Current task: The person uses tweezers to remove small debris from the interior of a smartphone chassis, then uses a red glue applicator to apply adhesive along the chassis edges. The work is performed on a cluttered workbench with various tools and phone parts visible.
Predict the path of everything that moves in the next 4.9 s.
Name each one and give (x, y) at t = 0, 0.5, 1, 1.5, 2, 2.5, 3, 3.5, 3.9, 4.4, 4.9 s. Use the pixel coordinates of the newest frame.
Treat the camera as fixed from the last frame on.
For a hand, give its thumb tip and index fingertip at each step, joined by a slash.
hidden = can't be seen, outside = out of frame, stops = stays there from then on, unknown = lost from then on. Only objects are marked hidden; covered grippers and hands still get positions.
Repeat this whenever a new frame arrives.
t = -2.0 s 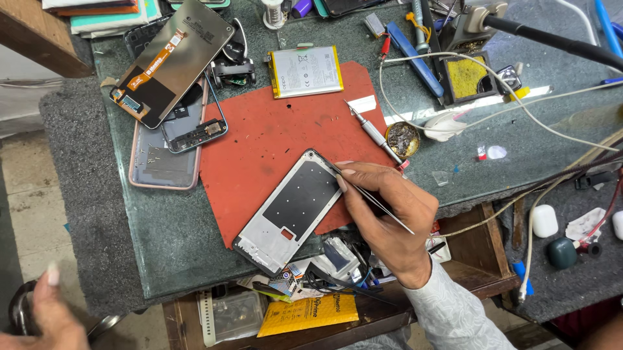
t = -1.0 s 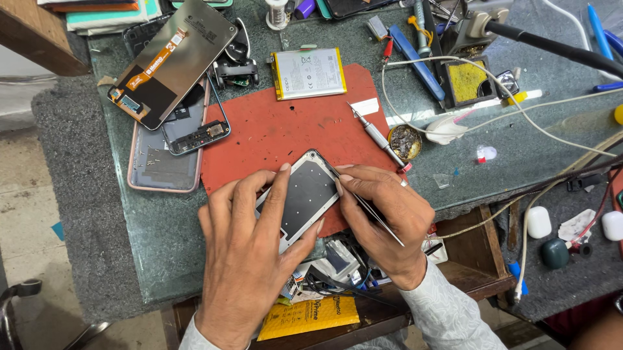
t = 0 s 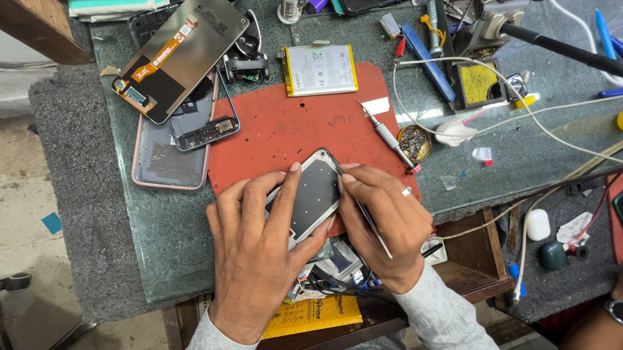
metal tweezers: (370, 220) (368, 208) (367, 203) (371, 195) (383, 187) (392, 214) (411, 181) (372, 193) (372, 188) (375, 187) (379, 195)
black and silver phone chassis: (302, 209) (302, 210) (300, 209) (302, 208) (303, 207) (315, 190) (301, 211) (301, 211) (309, 209) (310, 206) (309, 203)
left hand: (330, 230)/(295, 171) (328, 230)/(295, 170) (326, 229)/(294, 171) (326, 231)/(295, 169) (330, 233)/(297, 169) (319, 225)/(324, 206) (165, 254)/(175, 269) (334, 237)/(292, 182) (342, 224)/(302, 164) stops
right hand: (343, 182)/(349, 178) (342, 179)/(346, 172) (343, 179)/(344, 170) (344, 173)/(346, 166) (346, 176)/(348, 170) (351, 221)/(355, 213) (383, 175)/(386, 167) (342, 181)/(342, 166) (338, 178)/(341, 168) (342, 177)/(343, 163) (346, 173)/(355, 167)

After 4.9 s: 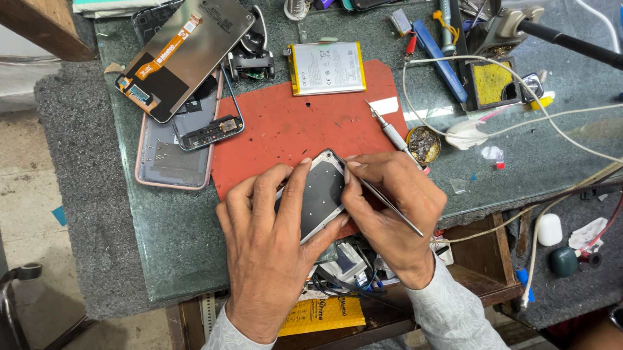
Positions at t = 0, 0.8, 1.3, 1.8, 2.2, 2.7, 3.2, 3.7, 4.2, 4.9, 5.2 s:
metal tweezers: (383, 199) (383, 187) (390, 159) (389, 159) (388, 159) (393, 149) (391, 152) (387, 157) (393, 169) (384, 164) (391, 159)
right hand: (349, 176)/(358, 169) (349, 169)/(353, 158) (348, 159)/(349, 148) (345, 161)/(347, 149) (346, 159)/(348, 148) (347, 151)/(349, 144) (346, 153)/(349, 145) (350, 153)/(354, 147) (349, 157)/(354, 149) (340, 162)/(343, 154) (347, 154)/(352, 147)

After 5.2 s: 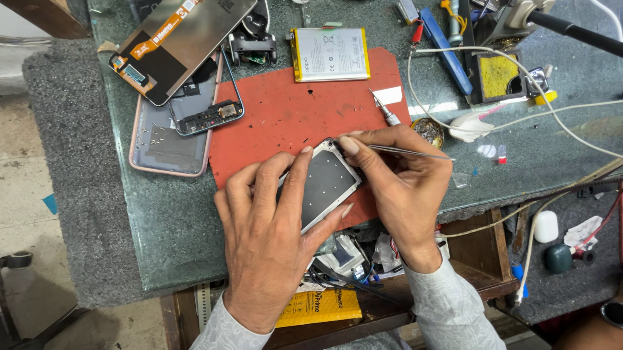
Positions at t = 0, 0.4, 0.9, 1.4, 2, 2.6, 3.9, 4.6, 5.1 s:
metal tweezers: (394, 150) (392, 152) (454, 207) (424, 240) (419, 229) (405, 232) hidden (372, 144) (372, 144)
black and silver phone chassis: (311, 195) (311, 197) (327, 195) (327, 195) (318, 198) (311, 192) (302, 203) stops
left hand: (342, 214)/(306, 155) (341, 216)/(305, 157) (348, 227)/(321, 164) (351, 264)/(329, 260) (344, 219)/(303, 165) (340, 215)/(301, 160) (337, 241)/(274, 175) (66, 288)/(54, 273) (168, 294)/(150, 275)
right hand: (350, 145)/(355, 137) (349, 146)/(353, 140) (405, 193)/(408, 185) (402, 253)/(392, 245) (388, 204)/(396, 196) (380, 199)/(390, 196) (410, 182)/(415, 177) (392, 168)/(403, 152) (430, 192)/(436, 172)

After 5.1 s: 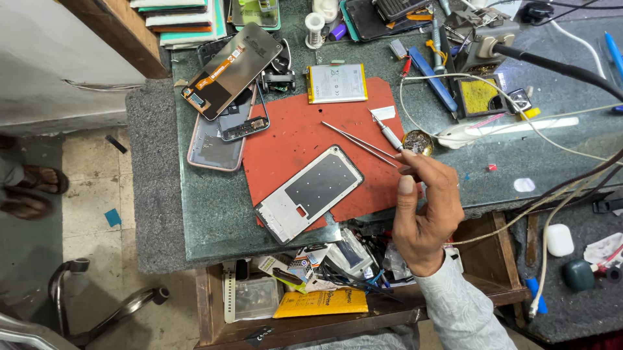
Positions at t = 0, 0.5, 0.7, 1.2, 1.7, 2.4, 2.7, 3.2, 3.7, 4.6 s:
black and silver phone chassis: (309, 193) (309, 193) (309, 193) (309, 193) (309, 193) (293, 124) (307, 124) (310, 131) stops
red glue applicator with needle tip: hidden hidden hidden (159, 205) (437, 225) (401, 256) (393, 258) (388, 255) stops
left hand: (199, 250)/(188, 238) (252, 222)/(234, 208) (246, 238)/(226, 220) (257, 218)/(217, 198) (303, 237)/(270, 179) (264, 98)/(284, 63) (246, 92)/(307, 68) (243, 102)/(322, 91) (244, 102)/(315, 88) (243, 101)/(308, 102)
right hand: (406, 173)/(409, 155) (411, 178)/(412, 153) (419, 174)/(420, 151) (363, 232)/(351, 192) (433, 221)/(429, 192) (394, 257)/(393, 232) (382, 260)/(388, 231) (375, 254)/(385, 223) (374, 253)/(382, 221) (373, 260)/(382, 223)

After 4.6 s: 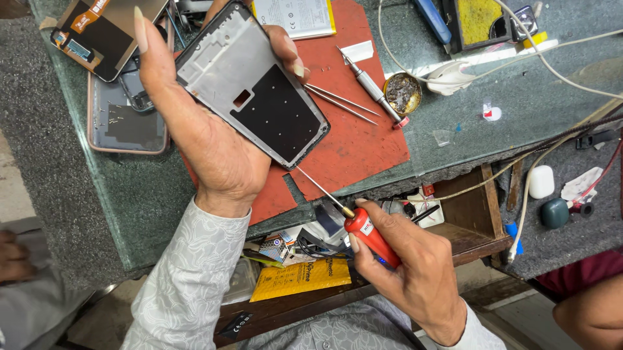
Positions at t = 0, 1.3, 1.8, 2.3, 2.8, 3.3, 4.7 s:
black and silver phone chassis: (252, 87) (232, 90) (229, 88) (224, 89) (225, 91) (226, 92) (244, 101)
red glue applicator with needle tip: (371, 237) (356, 239) (346, 233) (340, 232) (335, 231) (326, 226) (394, 231)
left hand: (132, 49)/(246, 42) (116, 64)/(209, 39) (111, 67)/(197, 39) (99, 64)/(192, 43) (101, 65)/(194, 48) (107, 68)/(194, 47) (127, 31)/(250, 28)
right hand: (355, 241)/(364, 198) (341, 242)/(347, 201) (330, 237)/(337, 194) (324, 235)/(330, 194) (319, 233)/(327, 195) (308, 231)/(315, 192) (376, 230)/(390, 195)

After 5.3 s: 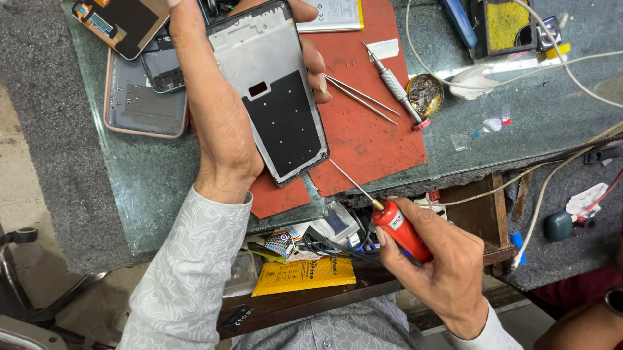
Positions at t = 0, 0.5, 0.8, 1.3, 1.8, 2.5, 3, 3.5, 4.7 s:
black and silver phone chassis: (270, 91) (270, 93) (268, 94) (266, 95) (265, 95) (266, 95) (267, 97) (268, 97) (289, 137)
red glue applicator with needle tip: (400, 229) (391, 233) (387, 236) (380, 240) (382, 238) (371, 245) (366, 247) (366, 249) (396, 254)
left hand: (161, 7)/(299, 34) (168, 8)/(301, 33) (161, 6)/(294, 34) (157, 10)/(291, 38) (156, 11)/(292, 40) (159, 9)/(290, 39) (153, 18)/(296, 40) (157, 17)/(295, 42) (315, 189)/(309, 173)
right hand: (379, 231)/(397, 198) (374, 236)/(387, 201) (368, 238)/(382, 205) (362, 242)/(374, 208) (364, 239)/(378, 207) (355, 246)/(365, 213) (349, 250)/(358, 218) (348, 250)/(359, 219) (380, 255)/(390, 220)

